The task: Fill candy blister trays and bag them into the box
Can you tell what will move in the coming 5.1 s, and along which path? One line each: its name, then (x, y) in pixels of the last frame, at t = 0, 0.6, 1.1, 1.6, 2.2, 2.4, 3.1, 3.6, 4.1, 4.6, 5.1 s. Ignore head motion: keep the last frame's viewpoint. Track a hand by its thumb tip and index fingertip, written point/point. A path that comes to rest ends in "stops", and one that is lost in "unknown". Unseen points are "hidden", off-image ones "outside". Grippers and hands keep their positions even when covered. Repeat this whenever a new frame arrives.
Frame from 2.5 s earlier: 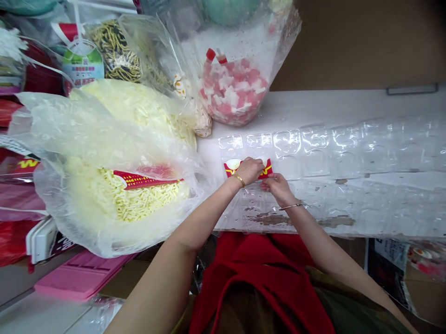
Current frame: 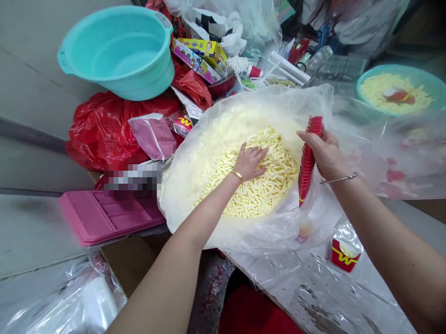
stack of red fry cartons: (309, 160) (322, 152) (300, 169) (267, 188) (268, 182) stops
red fry carton: hidden hidden hidden (233, 191) (244, 205) (256, 218) (240, 220) (247, 222) (251, 222) (245, 217) (252, 222)
left hand: (267, 169)/(269, 151) (287, 178)/(289, 143) (230, 188)/(238, 178) (226, 185)/(226, 188) (224, 206)/(225, 202) (219, 210)/(219, 200) (236, 217)/(234, 214) (244, 228)/(251, 226) (223, 202)/(224, 202) (239, 216)/(237, 219) (254, 226)/(254, 234)
right hand: (301, 134)/(304, 136) (314, 127)/(322, 119) (278, 156)/(287, 131) (237, 200)/(231, 177) (242, 214)/(243, 190) (252, 229)/(258, 202) (235, 227)/(240, 205) (244, 231)/(246, 209) (246, 231)/(253, 205) (240, 225)/(247, 201) (251, 229)/(249, 211)

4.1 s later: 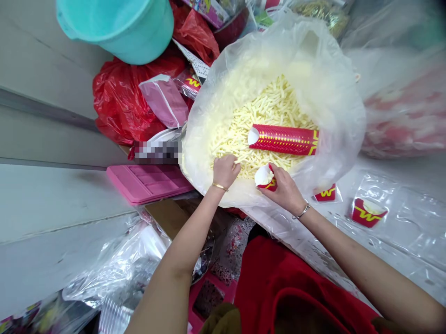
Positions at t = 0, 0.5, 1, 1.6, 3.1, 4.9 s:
red fry carton: (266, 179) (260, 174) (267, 179) (262, 177) (320, 194) (410, 232)
left hand: (238, 164)/(239, 164) (254, 173)/(252, 176) (269, 182)/(268, 190) (221, 157)/(220, 151) (327, 197)/(323, 187) (300, 143)/(287, 137)
right hand: (261, 188)/(268, 163) (255, 182)/(262, 160) (266, 186)/(264, 169) (258, 186)/(265, 164) (312, 201)/(325, 180) (374, 239)/(383, 221)

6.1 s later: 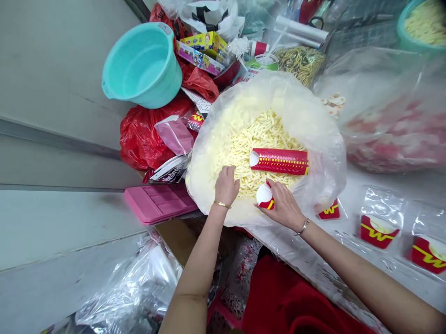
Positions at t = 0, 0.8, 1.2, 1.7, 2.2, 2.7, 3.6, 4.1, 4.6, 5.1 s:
red fry carton: (266, 197) (258, 190) (266, 197) (265, 191) (258, 194) (264, 195) (260, 189) (268, 192) (270, 193) (317, 210)
left hand: (242, 181)/(241, 171) (256, 191)/(253, 187) (262, 197)/(264, 200) (241, 176)/(240, 178) (249, 195)/(249, 197) (255, 193)/(259, 192) (249, 189)/(247, 188) (267, 196)/(270, 200) (248, 180)/(247, 183) (319, 230)/(328, 219)
right hand: (259, 204)/(266, 180) (256, 198)/(258, 177) (260, 204)/(262, 184) (262, 200)/(269, 178) (255, 200)/(254, 181) (262, 205)/(263, 185) (256, 198)/(261, 178) (265, 200)/(266, 181) (267, 201)/(275, 180) (314, 219)/(319, 199)

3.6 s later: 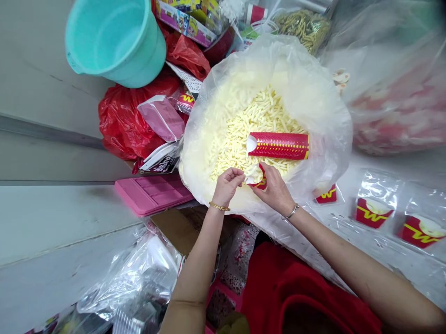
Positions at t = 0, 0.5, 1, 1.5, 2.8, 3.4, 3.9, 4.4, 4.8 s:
red fry carton: (257, 176) (266, 178) (268, 180) (317, 195) outside outside outside outside outside
left hand: (246, 176)/(244, 175) (266, 182)/(268, 187) (245, 167)/(244, 170) (320, 214)/(329, 203) outside outside outside (251, 154)/(246, 149) (250, 144)/(247, 144)
right hand: (253, 186)/(258, 164) (263, 187)/(264, 167) (265, 188)/(273, 166) (314, 204)/(321, 183) outside outside outside (366, 238)/(363, 223) (269, 167)/(273, 143)

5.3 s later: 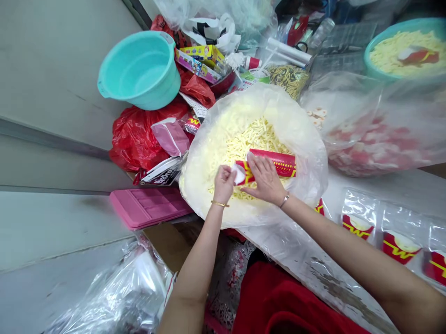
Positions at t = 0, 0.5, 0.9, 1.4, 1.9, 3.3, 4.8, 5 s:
red fry carton: (242, 173) (265, 209) (253, 196) (254, 195) (259, 194) (257, 196) (261, 192) (254, 192)
left hand: (233, 171)/(230, 172) (228, 192)/(231, 189) (238, 184)/(234, 180) (251, 196)/(253, 195) (243, 188)/(243, 184) (256, 194)/(256, 197) (240, 181)/(235, 181) (248, 188)/(242, 186)
right hand: (247, 184)/(250, 156) (260, 217)/(269, 194) (248, 205)/(256, 184) (252, 202)/(254, 185) (255, 203)/(262, 184) (256, 201)/(254, 186) (257, 200)/(263, 181) (251, 200)/(256, 181)

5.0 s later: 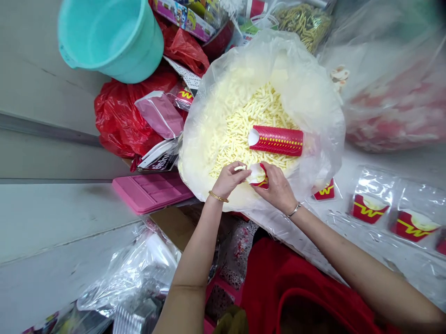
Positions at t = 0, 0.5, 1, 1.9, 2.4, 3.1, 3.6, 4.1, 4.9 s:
red fry carton: (259, 175) (262, 179) (300, 182) outside outside hidden hidden hidden hidden
red fry carton: hidden hidden hidden hidden hidden hidden (255, 136) (237, 134) (271, 180)
left hand: (252, 172)/(245, 169) (261, 181)/(258, 172) (306, 201)/(307, 193) outside outside (257, 139)/(247, 136) (247, 132)/(242, 134) (227, 131)/(224, 135) (242, 161)/(239, 163)
right hand: (255, 184)/(260, 163) (258, 187)/(262, 166) (297, 193)/(300, 173) outside outside (311, 216)/(308, 203) (270, 150)/(273, 131) (253, 147)/(258, 124) (265, 190)/(276, 165)

